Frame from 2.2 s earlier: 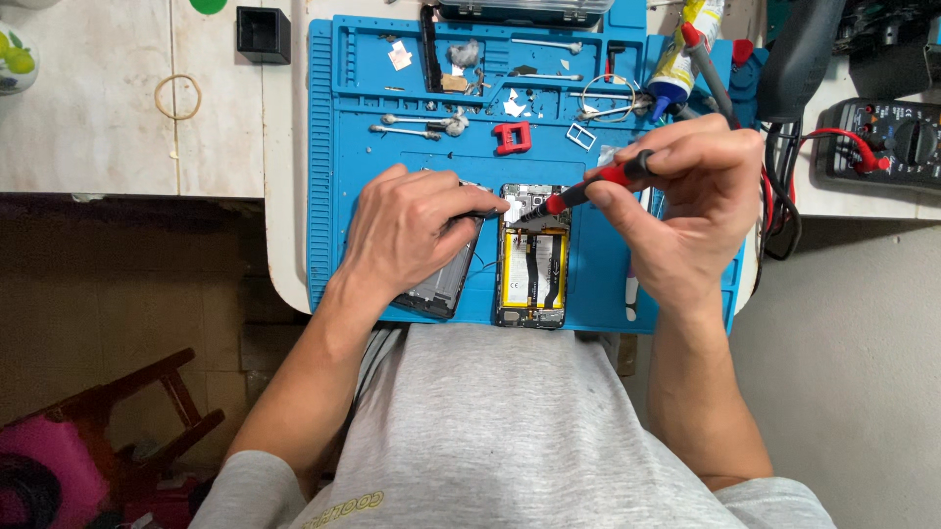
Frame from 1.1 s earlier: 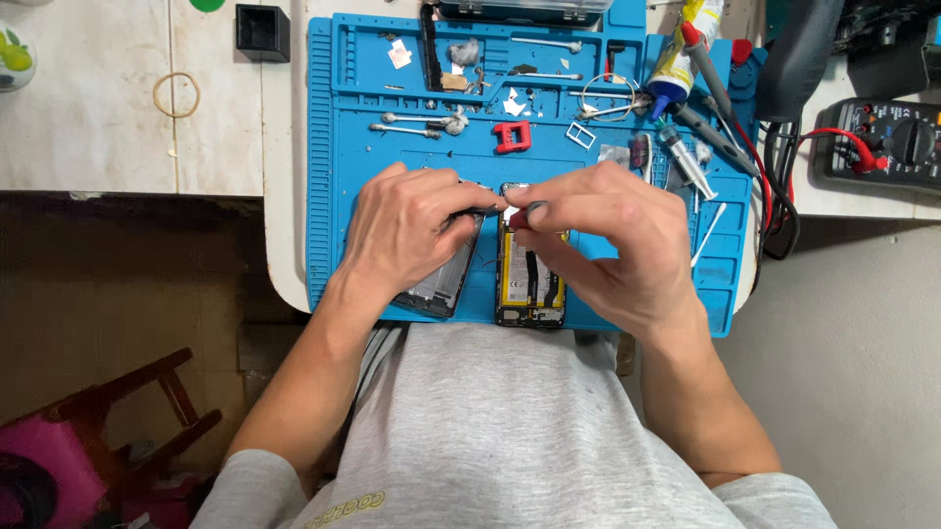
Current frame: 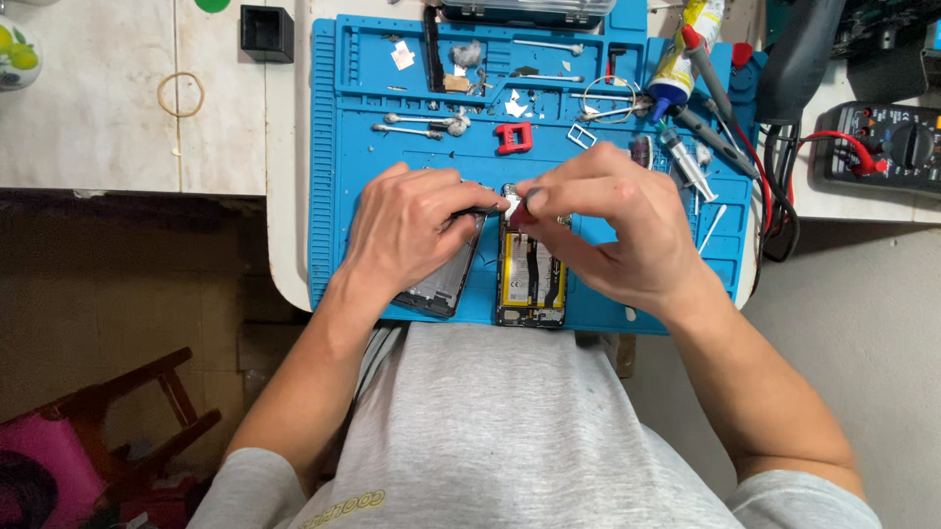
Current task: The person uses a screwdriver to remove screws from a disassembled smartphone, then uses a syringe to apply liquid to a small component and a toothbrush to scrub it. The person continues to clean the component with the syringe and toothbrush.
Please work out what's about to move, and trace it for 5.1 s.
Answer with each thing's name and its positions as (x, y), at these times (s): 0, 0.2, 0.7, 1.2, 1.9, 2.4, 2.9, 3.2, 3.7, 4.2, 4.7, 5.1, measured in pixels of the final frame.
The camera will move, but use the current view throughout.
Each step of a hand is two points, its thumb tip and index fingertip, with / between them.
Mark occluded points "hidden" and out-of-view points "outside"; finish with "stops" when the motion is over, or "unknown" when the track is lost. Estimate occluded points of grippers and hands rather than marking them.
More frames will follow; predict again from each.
red and black screwdriver: (523, 213) (534, 212) (537, 202) (545, 197) (542, 200) (552, 203) (543, 196) (547, 195) (546, 194) (550, 199) (548, 201) (551, 191)
right hand: (517, 225)/(547, 206) (516, 262)/(556, 207) (555, 199)/(568, 171) (535, 206)/(590, 189) (550, 206)/(574, 181) (522, 241)/(591, 186) (582, 198)/(576, 178) (579, 199)/(579, 175) (543, 199)/(593, 178) (539, 221)/(588, 173) (588, 203)/(584, 181) (545, 208)/(590, 169)

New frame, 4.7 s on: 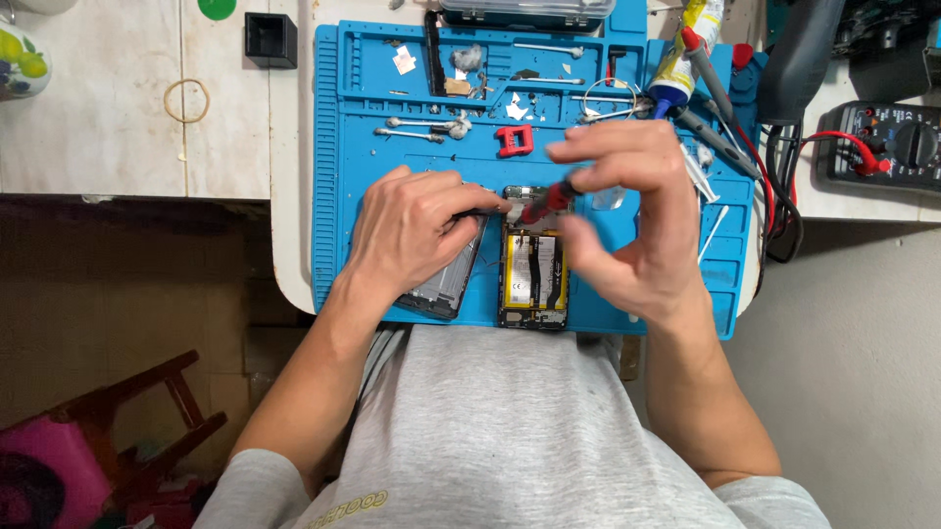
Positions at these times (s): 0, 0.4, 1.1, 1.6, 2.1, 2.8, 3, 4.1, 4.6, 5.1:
red and black screwdriver: (548, 203) (552, 193) (658, 158) (688, 148) (683, 145) (682, 148) (680, 148) (652, 162) (655, 162) (648, 168)
black curved tweezers: (469, 215) (468, 214) (455, 200) (462, 212) (467, 207) (477, 213) (478, 212) (478, 219) stops
left hand: (467, 208)/(502, 201) (467, 208)/(503, 202) (481, 211)/(476, 185) (501, 218)/(495, 206) (497, 210)/(499, 195) (514, 218)/(520, 198) (516, 216)/(520, 198) (511, 218)/(511, 206) (510, 220)/(509, 210) (507, 222)/(508, 212)
right hand: (589, 205)/(584, 183) (546, 210)/(590, 171) (683, 149)/(766, 124) (741, 128)/(813, 107) (733, 128)/(805, 105) (733, 129)/(803, 105) (727, 128)/(798, 107) (695, 145)/(775, 119) (701, 150)/(782, 122) (684, 156)/(768, 129)

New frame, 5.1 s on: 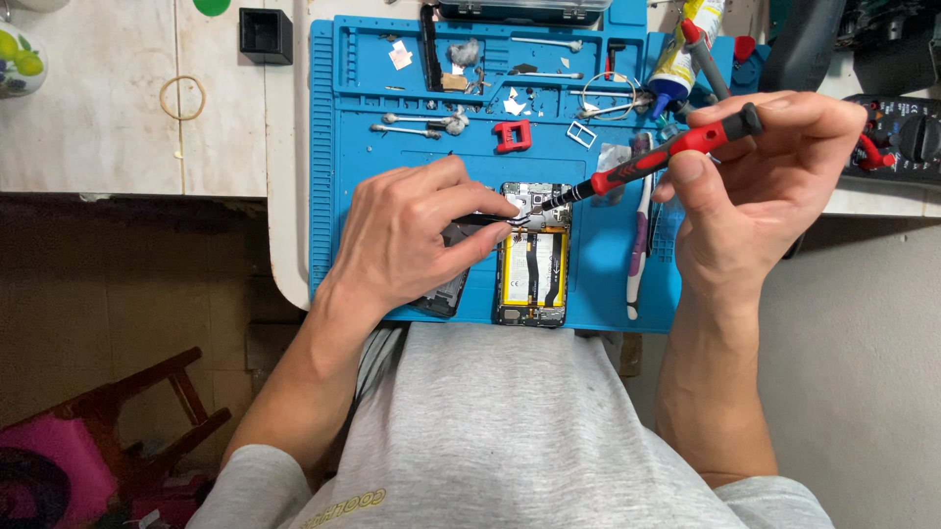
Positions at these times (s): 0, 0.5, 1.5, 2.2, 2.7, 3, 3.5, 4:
red and black screwdriver: (647, 163) (646, 168) (666, 155) (689, 146) (689, 146) (689, 144) (679, 145) (681, 143)
black curved tweezers: (475, 219) (475, 220) (459, 206) (462, 132) (467, 139) (443, 115) (458, 143) (464, 146)
left hand: (505, 218)/(506, 209) (507, 218)/(507, 209) (499, 199)/(496, 194) (490, 131)/(484, 122) (490, 142)/(485, 127) (472, 120)/(468, 109) (495, 156)/(488, 119) (508, 149)/(503, 128)
right hand: (684, 151)/(770, 123) (677, 160)/(769, 130) (704, 150)/(792, 122) (730, 137)/(819, 115) (734, 135)/(819, 115) (732, 135)/(819, 114) (720, 132)/(803, 114) (721, 131)/(803, 113)

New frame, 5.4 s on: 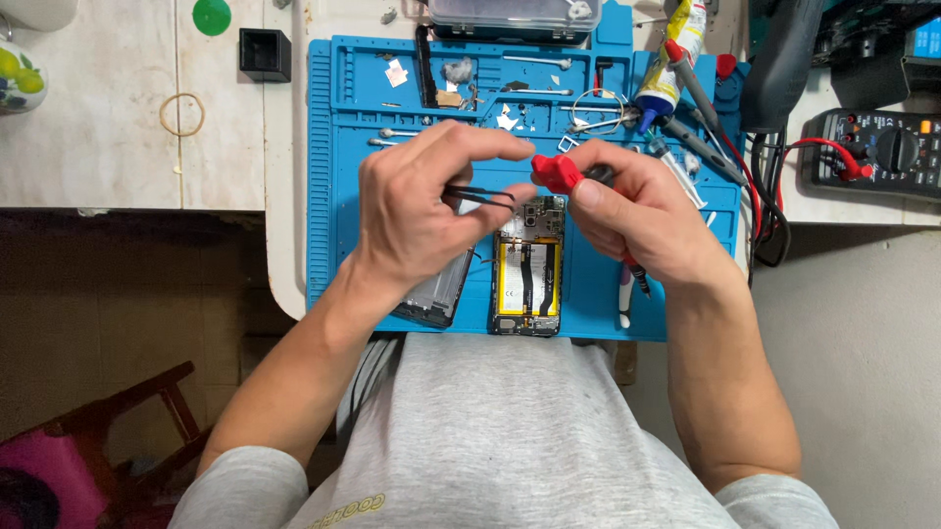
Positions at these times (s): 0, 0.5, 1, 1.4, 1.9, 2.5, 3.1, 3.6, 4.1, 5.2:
red and black screwdriver: (609, 191) (600, 202) (603, 204) (586, 211) (583, 212) (576, 181) (609, 167) (598, 218) (590, 218) (588, 219)
black curved tweezers: (465, 193) (471, 208) (434, 191) (463, 205) (459, 199) (462, 181) (454, 193) (482, 222) (481, 221) (499, 236)
red magnetizer block: (556, 173) (549, 189) (536, 192) (525, 200) (522, 200) (525, 174) (530, 161) stops
left hand: (531, 185)/(522, 151) (538, 192)/(525, 177) (497, 175)/(487, 169) (508, 174)/(514, 186) (515, 179)/(516, 183) (511, 186)/(513, 153) (495, 185)/(500, 168) (518, 238)/(519, 200) (520, 240)/(516, 192) (505, 262)/(509, 201)
right hand: (577, 187)/(558, 183) (561, 203)/(544, 196) (536, 224)/(538, 188) (525, 225)/(539, 182) (525, 222)/(537, 181) (531, 193)/(539, 156) (570, 171)/(576, 125) (566, 232)/(572, 202) (552, 236)/(563, 204) (550, 231)/(561, 199)

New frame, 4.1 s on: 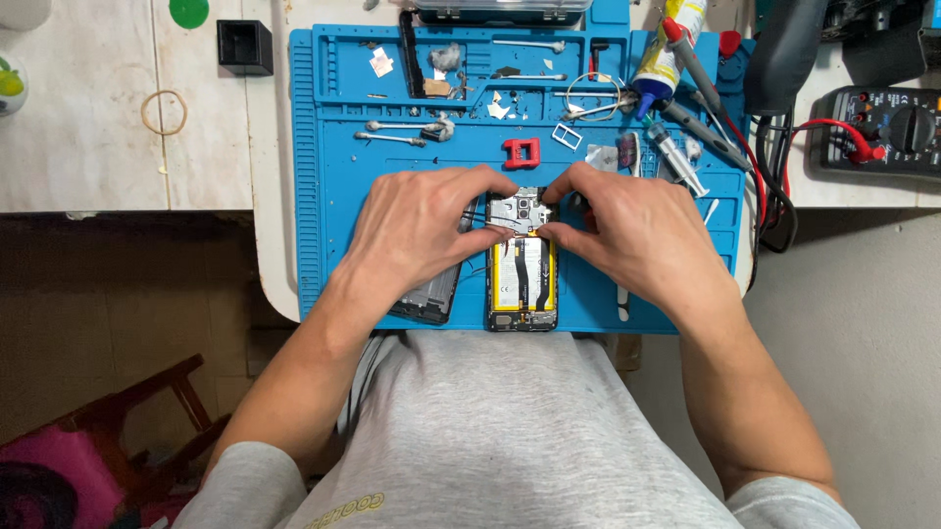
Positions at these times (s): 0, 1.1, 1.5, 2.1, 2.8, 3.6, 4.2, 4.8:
red and black screwdriver: (585, 212) (585, 214) (591, 213) (631, 186) (611, 176) (619, 183) (626, 191) (626, 191)
black curved tweezers: (472, 217) (491, 232) (490, 237) (485, 233) (480, 209) (553, 191) (599, 220) (591, 224)
left hand: (512, 236)/(507, 187) (499, 258)/(500, 195) (495, 257)/(500, 192) (492, 258)/(500, 195) (509, 232)/(498, 191) (550, 203)/(580, 160) (502, 242)/(500, 229) (501, 244)/(502, 232)
right hand: (546, 231)/(557, 197) (543, 226)/(554, 193) (553, 223)/(554, 191) (579, 189)/(588, 152) (576, 180)/(580, 147) (565, 213)/(578, 208) (610, 211)/(626, 231) (584, 229)/(612, 233)

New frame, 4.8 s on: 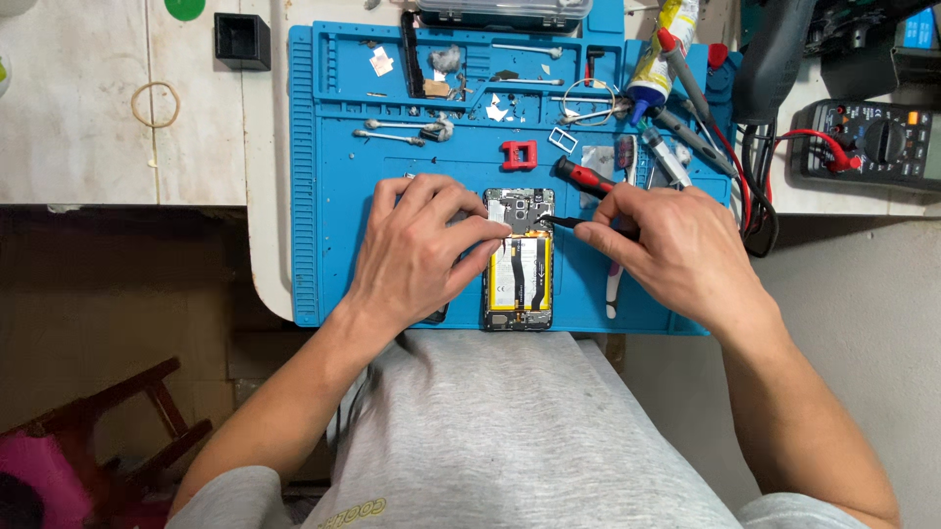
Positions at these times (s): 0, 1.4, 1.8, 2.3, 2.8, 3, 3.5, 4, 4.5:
black curved tweezers: (587, 225) (539, 230) (506, 237) (511, 266) (505, 266) (513, 257) (498, 237) (479, 301) hidden
thin metal shield plate: (519, 216) (496, 181) (476, 178) (494, 177) (484, 179) (504, 162) (497, 164) (540, 197) (540, 204)
left hand: (500, 242)/(501, 230) (527, 251)/(512, 234) (513, 234)/(504, 248) (503, 232)/(487, 253) (493, 227)/(484, 251) (517, 244)/(502, 247) (507, 227)/(492, 248) (524, 246)/(521, 269) (510, 234)/(516, 250)
right hand: (580, 229)/(607, 234) (548, 239)/(549, 257) (523, 245)/(518, 269) (510, 261)/(516, 280) (503, 271)/(510, 286) (509, 262)/(511, 277) (491, 265)/(494, 280) (572, 202)/(559, 195) (555, 215)/(558, 229)

